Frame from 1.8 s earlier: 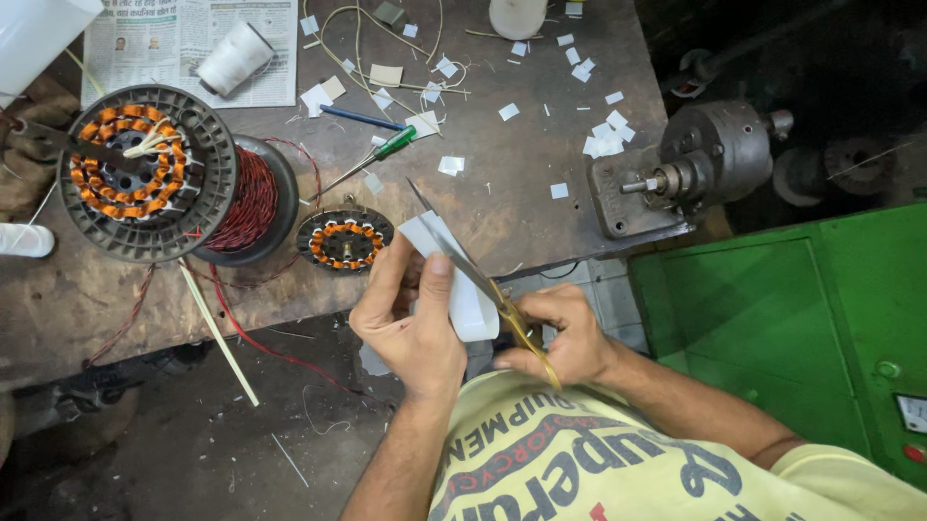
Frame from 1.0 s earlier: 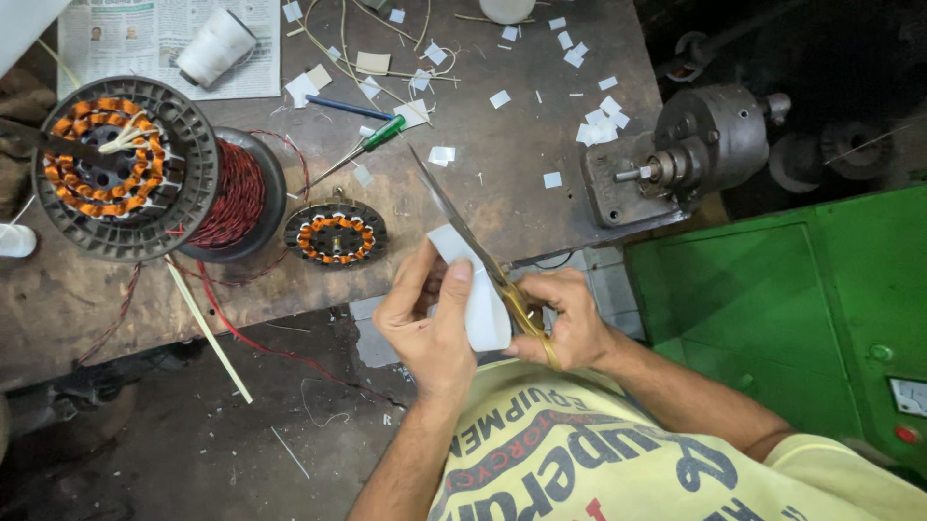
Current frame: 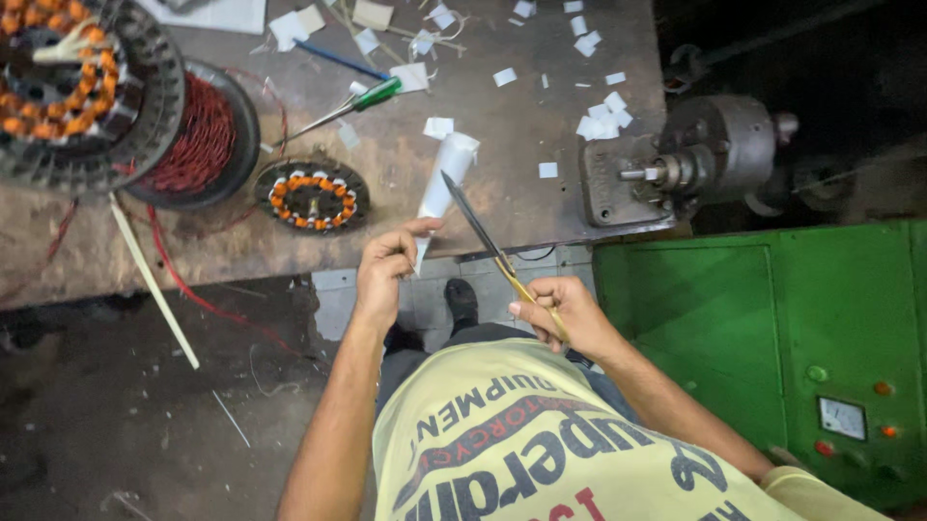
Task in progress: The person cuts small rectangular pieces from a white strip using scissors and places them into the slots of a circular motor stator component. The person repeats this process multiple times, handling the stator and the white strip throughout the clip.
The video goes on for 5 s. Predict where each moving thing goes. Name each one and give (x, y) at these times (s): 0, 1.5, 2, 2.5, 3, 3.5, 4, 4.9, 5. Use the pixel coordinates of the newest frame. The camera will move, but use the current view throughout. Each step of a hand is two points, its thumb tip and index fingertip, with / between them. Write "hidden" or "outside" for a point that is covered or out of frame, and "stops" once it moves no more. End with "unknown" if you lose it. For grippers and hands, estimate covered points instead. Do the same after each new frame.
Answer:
brass-handled scissors: (500, 258) (471, 273) (470, 276) (492, 284) (477, 320) (465, 310) (462, 311) (468, 285) (465, 282)
long white strip: (442, 188) (427, 227) (427, 230) (427, 222) (427, 211) (427, 206) stops
small white rectangular piece: hidden (368, 320) hidden hidden hidden hidden hidden (371, 272) (387, 273)
left hand: (410, 266)/(412, 265) (368, 317)/(362, 302) (377, 297)/(369, 287) (382, 288)/(376, 281) (382, 278)/(376, 272) (382, 276)/(377, 269) (386, 277)/(381, 270) (372, 274)/(367, 261) (384, 275)/(379, 263)
right hand: (513, 308)/(532, 324) (488, 310)/(506, 322) (487, 313)/(501, 325) (523, 316)/(532, 334) (517, 344)/(522, 358) (497, 339)/(506, 351) (489, 346)/(505, 354) (491, 320)/(503, 332) (489, 319)/(499, 332)

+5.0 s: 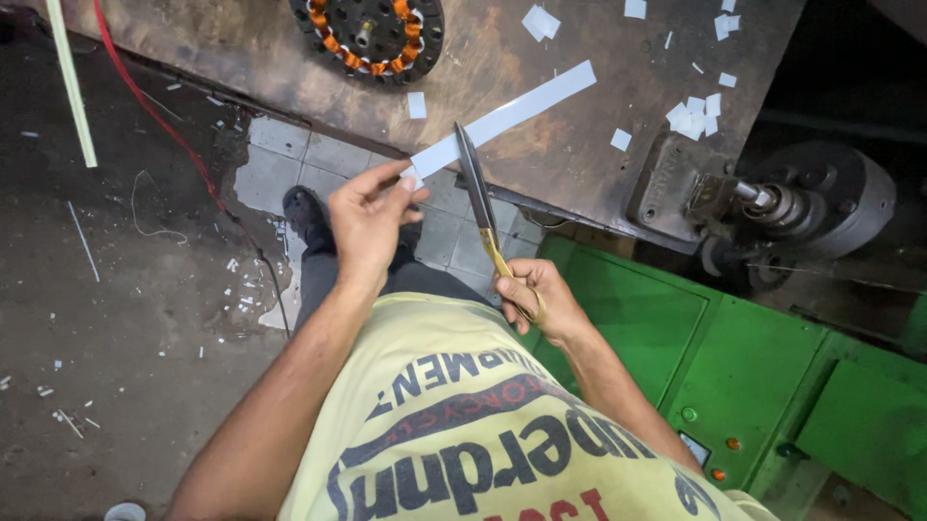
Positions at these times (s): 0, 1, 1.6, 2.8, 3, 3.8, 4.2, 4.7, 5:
brass-handled scissors: (487, 229) (478, 259) (474, 259) (487, 253) (486, 256) (477, 269) (471, 259) (492, 245) (485, 250)
long white strip: (504, 119) (507, 129) (508, 123) (499, 126) (505, 135) (514, 139) stops
small white rectangular piece: hidden hidden hidden hidden hidden hidden hidden (454, 134) (655, 80)
left hand: (408, 177)/(406, 160) (422, 176)/(417, 166) (423, 178)/(419, 167) (421, 183)/(404, 159) (425, 177)/(415, 162) (428, 177)/(422, 165) (431, 178)/(425, 166) (424, 159)/(434, 135) (413, 209)/(427, 189)
right hand: (496, 279)/(496, 295) (507, 303)/(500, 318) (483, 311)/(494, 320) (497, 296)/(508, 316) (497, 302)/(508, 321) (502, 309)/(498, 323) (480, 311)/(492, 320) (497, 295)/(503, 310) (498, 295)/(505, 315)

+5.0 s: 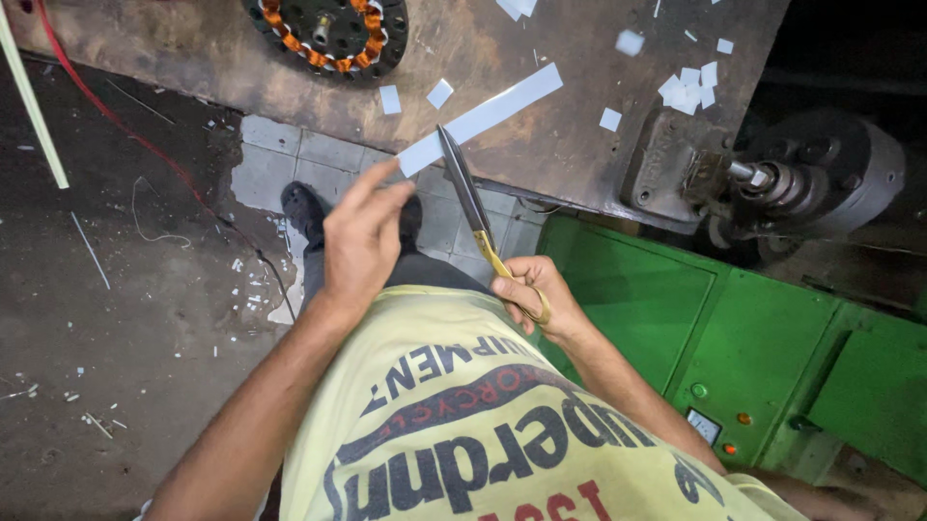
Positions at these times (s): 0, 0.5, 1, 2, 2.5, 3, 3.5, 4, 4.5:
brass-handled scissors: (481, 232) (482, 234) (493, 268) (520, 211) (577, 124) stops
long white strip: (481, 119) (484, 120) (488, 122) (500, 106) stops
small stator with orange coils: (327, 23) (327, 23) (327, 23) (327, 23) (327, 23) (348, 14) outside outside outside
small white rectangular piece: (629, 42) (629, 42) (629, 42) (629, 42) (629, 42) (512, 6) outside hidden hidden
small white rectangular piece: hidden hidden hidden (423, 125) (438, 94) (438, 94) hidden hidden hidden
left hand: (395, 200)/(406, 178) (411, 167)/(402, 154) (410, 162)/(404, 151) (411, 142)/(411, 122) (338, 58)/(360, 24) outside outside outside outside
right hand: (492, 281)/(502, 300) (493, 281)/(505, 300) (517, 308)/(517, 320) (512, 260)/(522, 276) (617, 104)/(631, 81) (630, 9)/outside outside outside (375, 144)/(401, 82)

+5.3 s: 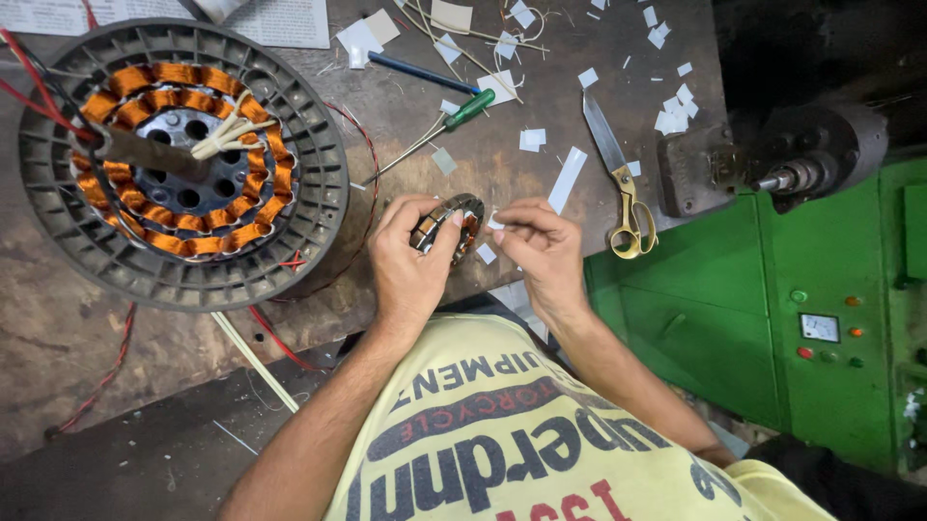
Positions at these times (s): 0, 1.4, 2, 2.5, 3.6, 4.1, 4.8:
small stator with orange coils: (448, 227) (447, 231) (440, 233) (442, 227) (453, 241) (445, 236) (458, 248)
small white rectangular piece: (485, 253) (485, 253) (485, 253) (485, 253) (467, 224) hidden hidden
left hand: (455, 217)/(440, 210) (455, 223)/(441, 214) (448, 240)/(438, 207) (450, 221)/(435, 208) (459, 232)/(445, 204) (448, 234)/(438, 206) (461, 226)/(443, 216)
right hand: (497, 235)/(498, 218) (524, 266)/(527, 255) (459, 228)/(460, 224) (492, 279)/(491, 256) (481, 234)/(479, 229) (451, 227)/(456, 227) (603, 233)/(604, 223)

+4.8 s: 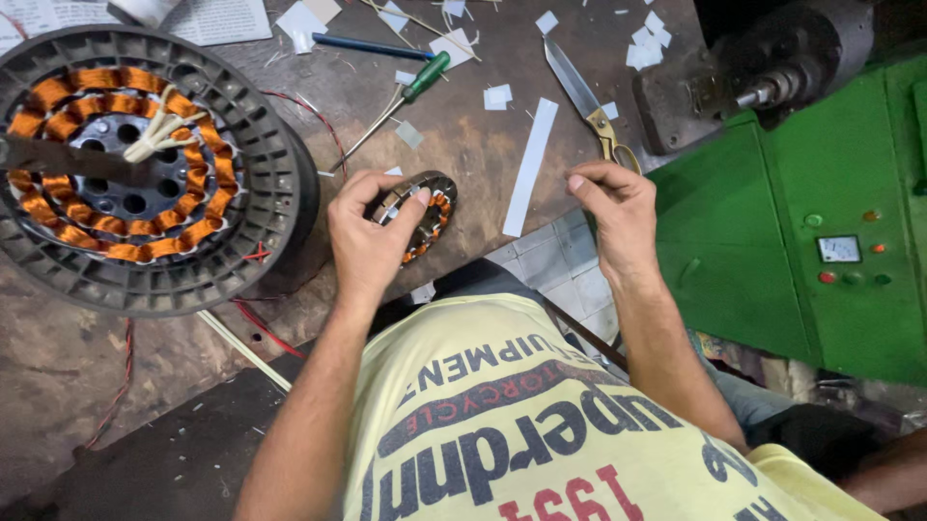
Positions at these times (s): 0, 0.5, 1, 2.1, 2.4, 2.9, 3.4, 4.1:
brass-handled scissors: (597, 120) (610, 122) (616, 135) (560, 250) (564, 248) (570, 267) (556, 268) (560, 248)
long white strip: (530, 166) (530, 166) (515, 169) (502, 187) (507, 190) (505, 192) (510, 191) (521, 199)
small stator with orange coils: (413, 216) (331, 241) stops
left hand: (420, 194)/(402, 187) (408, 273)/(391, 258) (518, 304)/(516, 234) (492, 264)/(479, 260) (494, 266)/(480, 260) (489, 264)/(477, 258) (490, 263)/(478, 257) (511, 283)/(510, 265)
right hand: (572, 186)/(572, 176) (628, 187)/(620, 151) (639, 179)/(647, 155) (600, 280)/(619, 286) (608, 274)/(621, 286) (624, 288)/(625, 295) (601, 302)/(616, 301) (601, 279)/(620, 288)

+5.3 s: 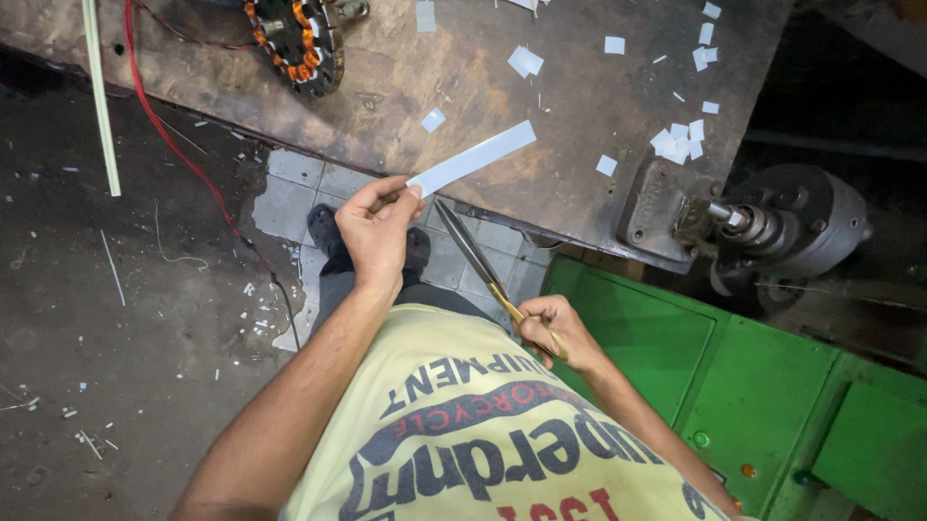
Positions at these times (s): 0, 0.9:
brass-handled scissors: (494, 287) (479, 255)
left hand: (413, 190)/(408, 179) (415, 170)/(410, 151)
right hand: (523, 322)/(521, 339) (486, 307)/(499, 319)

